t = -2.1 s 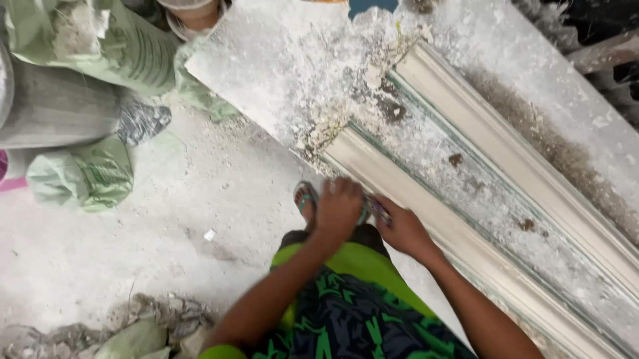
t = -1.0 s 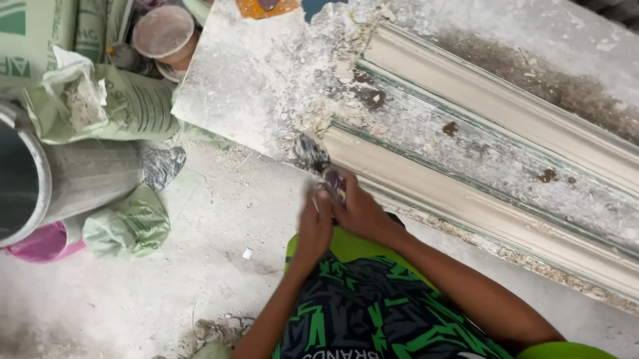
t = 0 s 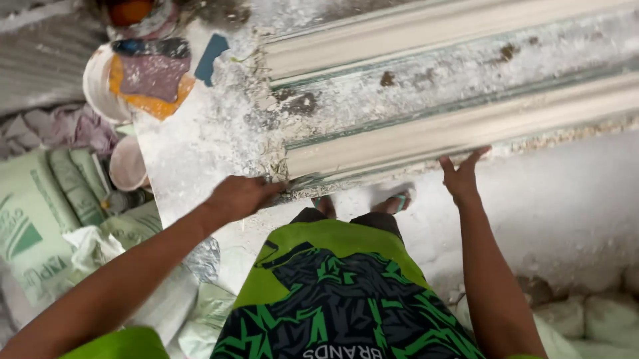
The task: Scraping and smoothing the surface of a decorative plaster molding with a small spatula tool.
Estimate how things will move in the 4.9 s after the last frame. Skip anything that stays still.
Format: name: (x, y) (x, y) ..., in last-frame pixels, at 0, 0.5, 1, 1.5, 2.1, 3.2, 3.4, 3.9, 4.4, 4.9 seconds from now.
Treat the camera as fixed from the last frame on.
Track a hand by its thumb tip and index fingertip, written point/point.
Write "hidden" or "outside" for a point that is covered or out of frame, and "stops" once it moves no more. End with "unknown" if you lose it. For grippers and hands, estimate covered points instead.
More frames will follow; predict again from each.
small metal spatula with purple patterned handle: (292, 184) (287, 185) (300, 178) (333, 170) (339, 171) (420, 154) (386, 161) (426, 153) (446, 147) (515, 134)
left hand: (274, 195)/(292, 184) (265, 196)/(282, 180) (284, 189)/(296, 178) (319, 176)/(328, 167) (321, 181)/(333, 169) (402, 159)/(411, 149) (374, 170)/(383, 157) (412, 161)/(416, 151) (431, 156)/(433, 145) (493, 139)/(507, 129)
right hand: (442, 158)/(489, 148) (440, 159)/(489, 150) (440, 159)/(488, 151) (438, 158)/(487, 150) (437, 159)/(486, 151) (428, 159)/(476, 150) (432, 159)/(483, 150) (420, 157)/(454, 163) (444, 178)/(459, 163) (566, 146)/(594, 139)

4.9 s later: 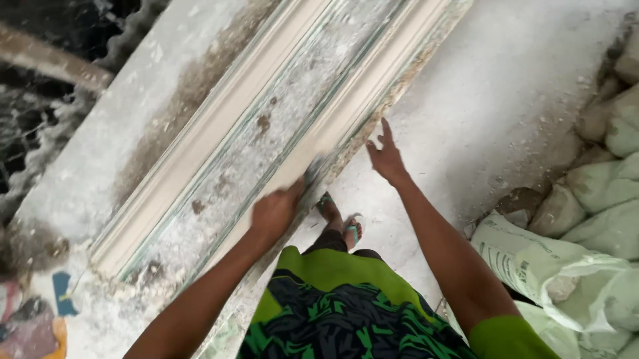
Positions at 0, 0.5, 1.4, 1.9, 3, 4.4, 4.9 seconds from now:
small metal spatula with purple patterned handle: (310, 177) (360, 113) (391, 67) (400, 56) outside outside outside
left hand: (295, 195)/(301, 178) (348, 125)/(354, 111) (386, 85)/(385, 68) (388, 73)/(391, 59) outside outside outside
right hand: (367, 143)/(385, 119) (369, 144)/(387, 123) (463, 81)/(463, 80) (449, 13)/outside outside/(527, 8) outside outside

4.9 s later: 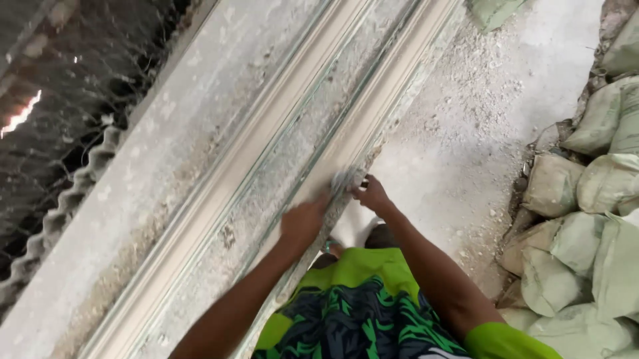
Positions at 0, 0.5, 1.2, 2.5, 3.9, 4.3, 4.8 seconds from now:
small metal spatula with purple patterned handle: (334, 189) (361, 146) (367, 142) (416, 70) (416, 66) (409, 80) (430, 54)
left hand: (319, 205)/(322, 198) (351, 158)/(351, 150) (358, 168)/(360, 147) (398, 89)/(404, 70) (402, 83)/(404, 69) (402, 105)/(403, 83) (422, 72)/(421, 57)
right hand: (348, 188)/(358, 179) (355, 193)/(365, 177) (419, 74)/(440, 42) (423, 78)/(442, 64) (417, 90)/(433, 81) stops

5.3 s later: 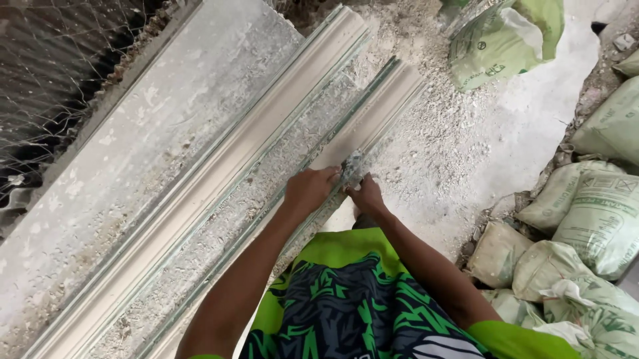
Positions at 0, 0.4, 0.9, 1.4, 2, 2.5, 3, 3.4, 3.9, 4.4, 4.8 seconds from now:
small metal spatula with purple patterned handle: (344, 168) (343, 167) (342, 169) (340, 180) (341, 182) (342, 180) (353, 177) (353, 173) (358, 167) (339, 168) (347, 171)
left hand: (337, 176)/(338, 170) (334, 182)/(334, 171) (334, 181)/(335, 173) (330, 196)/(332, 184) (333, 189)/(332, 183) (334, 191)/(333, 184) (342, 189)/(338, 189) (337, 188)/(338, 186) (348, 181)/(344, 182) (331, 180)/(330, 175) (337, 194)/(338, 177)
right hand: (345, 189)/(361, 179) (343, 189)/(358, 178) (342, 191)/(357, 176) (345, 190)/(359, 176) (344, 190)/(359, 174) (344, 192)/(361, 179) (346, 193)/(359, 179) (349, 191)/(363, 182) (350, 187)/(362, 184) (353, 190)/(359, 179) (374, 164)/(397, 143)

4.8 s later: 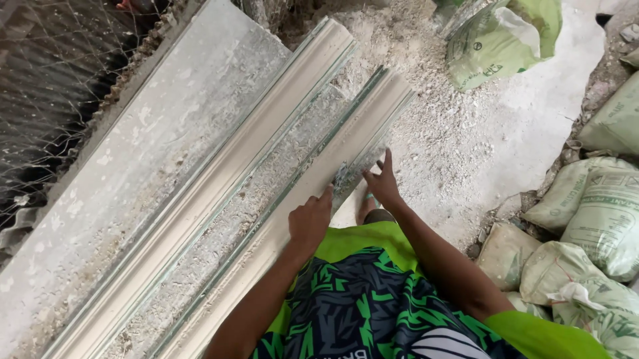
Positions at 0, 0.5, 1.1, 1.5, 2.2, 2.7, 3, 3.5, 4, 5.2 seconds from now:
small metal spatula with purple patterned handle: (336, 181) (354, 180) (338, 176) (352, 163) (338, 169) (349, 160) (350, 160) (367, 142) (370, 143) (387, 131)
left hand: (327, 203)/(328, 187) (347, 202)/(347, 186) (329, 200)/(330, 184) (336, 174)/(336, 176) (324, 185)/(325, 174) (339, 183)/(339, 168) (335, 179)/(337, 166) (348, 159)/(351, 149) (355, 160)/(359, 148) (376, 152)/(376, 144)
right hand: (366, 171)/(389, 149) (369, 161)/(391, 130) (368, 158)/(391, 128) (368, 162)/(387, 130) (365, 159)/(386, 129) (364, 157)/(386, 129) (365, 160)/(386, 130) (366, 157)/(397, 132) (369, 160)/(398, 129) (412, 128)/(410, 122)

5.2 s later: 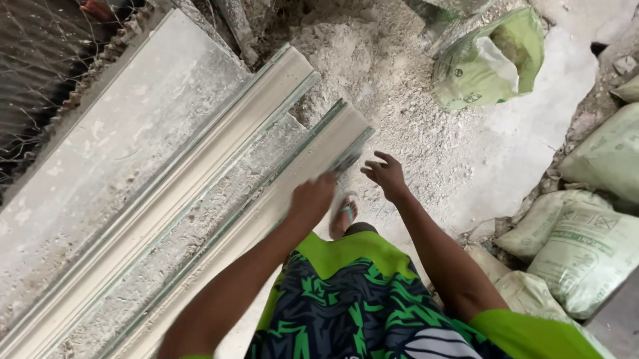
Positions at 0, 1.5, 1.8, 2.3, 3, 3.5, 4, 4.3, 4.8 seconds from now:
small metal spatula with purple patterned handle: (339, 167) (320, 190) (238, 281) outside outside outside outside outside outside
left hand: (327, 187)/(328, 179) (310, 220)/(312, 221) (247, 309)/(239, 304) outside outside outside outside outside outside
right hand: (372, 160)/(373, 153) (400, 133)/(372, 137) (385, 97)/(390, 90) (187, 322)/(198, 315) outside outside outside outside outside

